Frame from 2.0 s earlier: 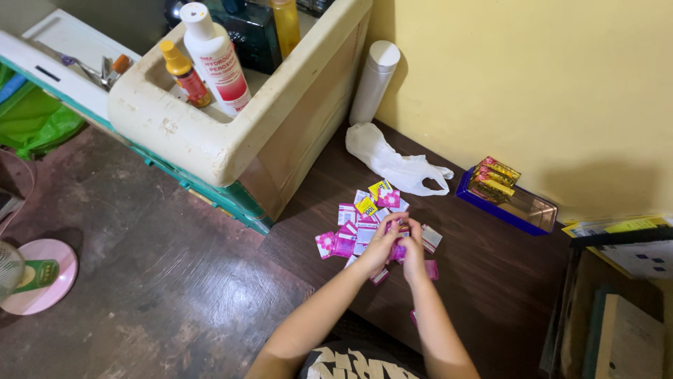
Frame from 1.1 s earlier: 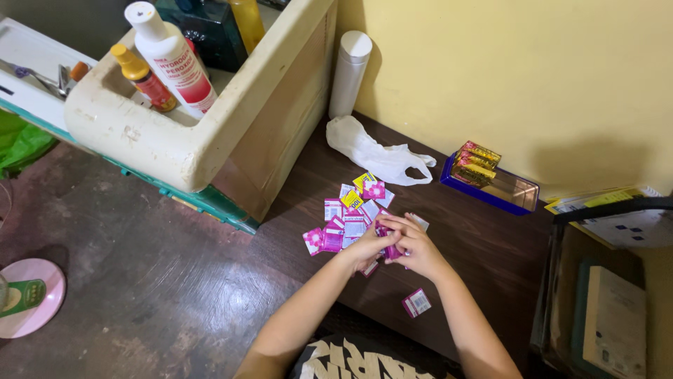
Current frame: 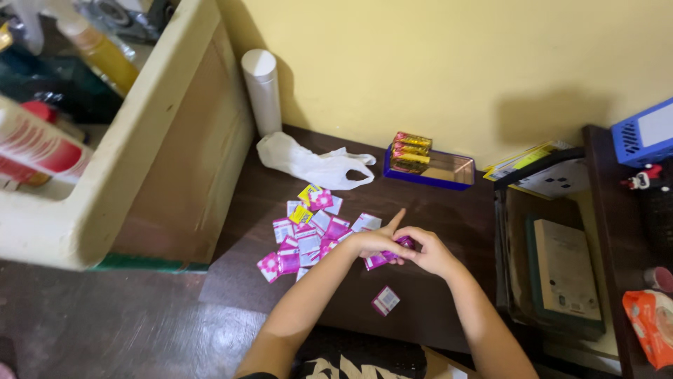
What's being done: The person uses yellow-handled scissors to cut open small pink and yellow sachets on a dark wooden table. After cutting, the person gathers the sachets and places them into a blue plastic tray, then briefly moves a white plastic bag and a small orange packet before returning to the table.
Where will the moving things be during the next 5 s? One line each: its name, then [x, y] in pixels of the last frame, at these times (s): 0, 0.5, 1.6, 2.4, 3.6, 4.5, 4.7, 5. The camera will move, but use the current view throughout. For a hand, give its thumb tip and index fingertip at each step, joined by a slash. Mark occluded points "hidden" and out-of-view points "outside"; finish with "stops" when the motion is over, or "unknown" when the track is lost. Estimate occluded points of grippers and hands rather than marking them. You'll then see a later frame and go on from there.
stack of pink sachets: [401, 246] [430, 207] [436, 162] [434, 170] [427, 166] stops
bundle of pink and white sachets: hidden hidden hidden hidden hidden [321, 211] [334, 218] [326, 236]
left hand: [409, 256]/[401, 212] [425, 208]/[424, 201] [404, 187]/[390, 164] [403, 185]/[389, 164] [388, 179]/[383, 172] [321, 209]/[317, 207] [323, 218]/[322, 213] [316, 229]/[324, 226]
right hand: [403, 252]/[398, 237] [431, 217]/[431, 201] [430, 173]/[431, 167] [435, 167]/[433, 164] [456, 153]/[454, 153] [362, 210]/[357, 211] [336, 219]/[338, 212] [333, 242]/[330, 228]

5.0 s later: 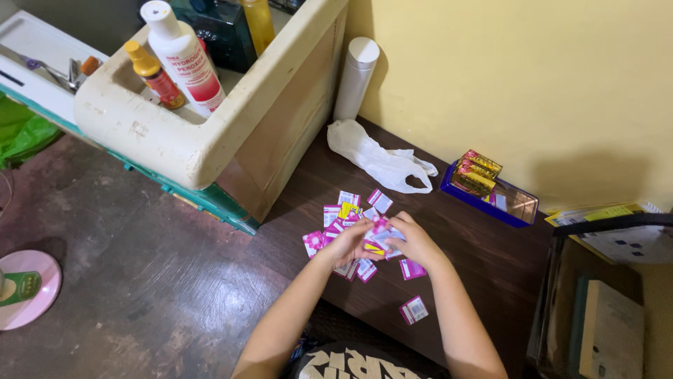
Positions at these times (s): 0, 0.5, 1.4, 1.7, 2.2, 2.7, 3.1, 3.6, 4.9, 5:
bundle of pink and white sachets: [381, 236] [382, 238] [354, 228] [353, 215] [360, 228] [338, 231] [281, 234] [270, 241] [282, 242] [283, 241]
left hand: [373, 226]/[379, 226] [375, 230]/[381, 222] [365, 234]/[344, 213] [363, 222]/[354, 207] [359, 222]/[360, 214] [345, 231]/[340, 220] [295, 229]/[285, 222] [271, 231]/[263, 227] [279, 227]/[280, 220] [280, 228]/[281, 222]
right hand: [386, 243]/[386, 229] [401, 230]/[400, 223] [386, 238]/[390, 232] [403, 233]/[403, 231] [366, 235]/[362, 215] [353, 234]/[352, 219] [372, 233]/[383, 229] [305, 242]/[312, 230] [328, 235]/[324, 230] [326, 236]/[325, 226]

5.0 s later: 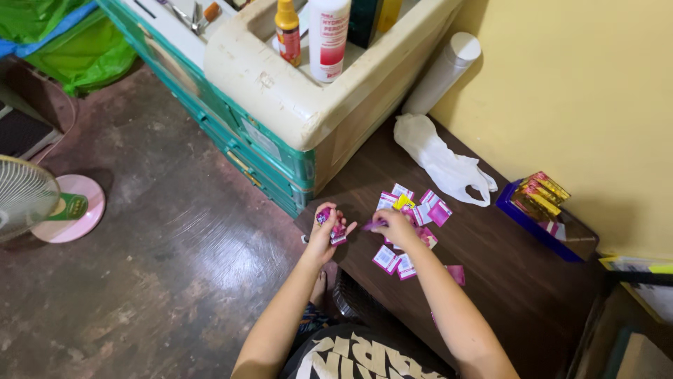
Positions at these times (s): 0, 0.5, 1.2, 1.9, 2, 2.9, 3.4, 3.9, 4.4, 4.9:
bundle of pink and white sachets: [331, 225] [376, 230] [419, 233] [481, 258] [504, 265] [609, 283] [604, 278] [593, 271] [577, 257] [560, 256]
left hand: [332, 212]/[333, 207] [383, 230]/[377, 213] [425, 243]/[423, 206] [478, 239]/[481, 238] [500, 247]/[498, 248] [562, 265]/[568, 264] [558, 268]/[560, 268] [545, 256]/[551, 258] [559, 254]/[556, 251] [563, 248]/[568, 248]
right hand: [371, 231]/[373, 221] [378, 238]/[404, 220] [409, 266]/[430, 241] [461, 273]/[487, 254] [483, 275]/[513, 260] [609, 288]/[611, 283] [605, 283]/[605, 280] [587, 271]/[591, 269] [550, 256]/[554, 245] [545, 249]/[545, 251]

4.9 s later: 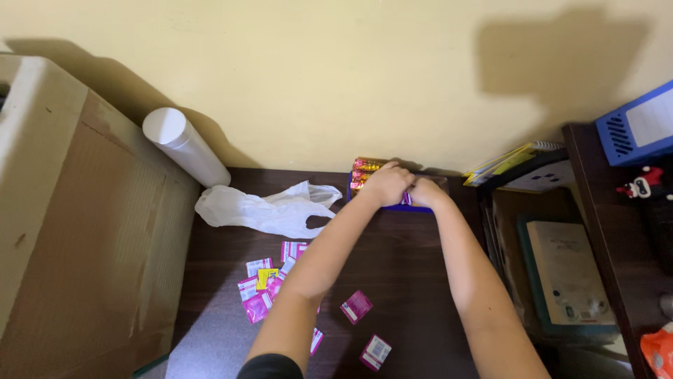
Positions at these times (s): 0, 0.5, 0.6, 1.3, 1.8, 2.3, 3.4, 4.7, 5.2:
white plastic bag: [267, 212] [267, 212] [267, 212] [265, 217] [275, 251] [271, 274] [409, 246] [443, 192] [431, 197]
left hand: [404, 189]/[408, 184] [403, 189]/[401, 188] [406, 191]/[402, 189] [260, 234]/[251, 210] [255, 282]/[260, 249] [257, 301]/[265, 289] [407, 282]/[409, 274] [422, 201]/[422, 194] [409, 201]/[413, 196]
right hand: [404, 187]/[406, 187] [409, 194]/[409, 192] [412, 194]/[412, 193] [426, 195]/[418, 185] [304, 251]/[297, 243] [287, 277]/[272, 246] [415, 267]/[414, 247] [445, 199]/[445, 178] [443, 203]/[432, 194]

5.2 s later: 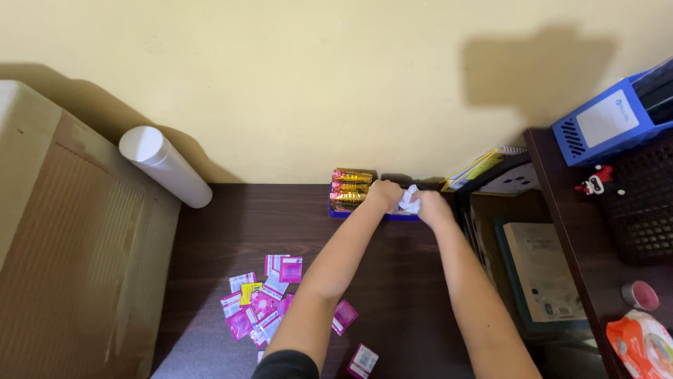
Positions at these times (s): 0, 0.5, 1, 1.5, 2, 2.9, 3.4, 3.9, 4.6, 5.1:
white plastic bag: [410, 200] [407, 198] [409, 198] [412, 197] [417, 197] [385, 195] stops
bunch of pink and yellow sachets: [261, 300] [261, 300] [261, 300] [261, 300] [261, 300] [249, 288] [238, 279] [248, 272] [235, 290] [193, 304]
left hand: [390, 205]/[393, 200] [393, 207]/[397, 197] [394, 211]/[399, 197] [397, 207]/[396, 197] [405, 204]/[402, 193] [280, 282]/[263, 265] [238, 284]/[232, 276] [240, 274]/[241, 256] [215, 288]/[226, 274] [205, 308]/[181, 290]
right hand: [422, 205]/[411, 197] [412, 201]/[405, 187] [415, 205]/[408, 189] [420, 210]/[416, 194] [423, 210]/[416, 197] [320, 264]/[321, 260] [284, 267]/[297, 256] [278, 260]/[273, 250] [236, 287]/[230, 263] [294, 313]/[287, 280]

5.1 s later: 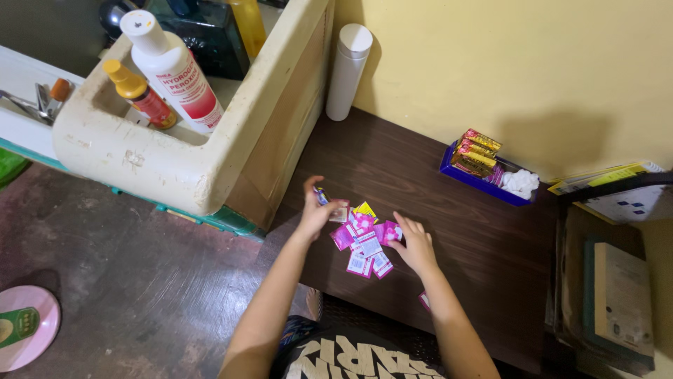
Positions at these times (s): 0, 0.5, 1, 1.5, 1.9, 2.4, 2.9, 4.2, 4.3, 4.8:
bunch of pink and yellow sachets: [322, 197] [326, 197] [332, 200] [348, 210] [342, 210] [327, 232] [332, 231] [387, 222] [393, 227] [447, 225]
left hand: [335, 203]/[321, 180] [340, 209]/[328, 194] [336, 204]/[332, 194] [349, 203]/[353, 191] [353, 211]/[348, 190] [338, 241]/[327, 221] [336, 238]/[330, 225] [395, 220]/[396, 208] [404, 223]/[405, 205] [451, 210]/[452, 204]
right hand: [391, 244]/[397, 215] [371, 227]/[372, 210] [376, 210]/[377, 202] [362, 211]/[363, 199] [362, 201]/[361, 189] [357, 216]/[361, 193] [354, 207]/[357, 193] [381, 250]/[388, 222] [391, 244]/[393, 222] [440, 246]/[459, 221]

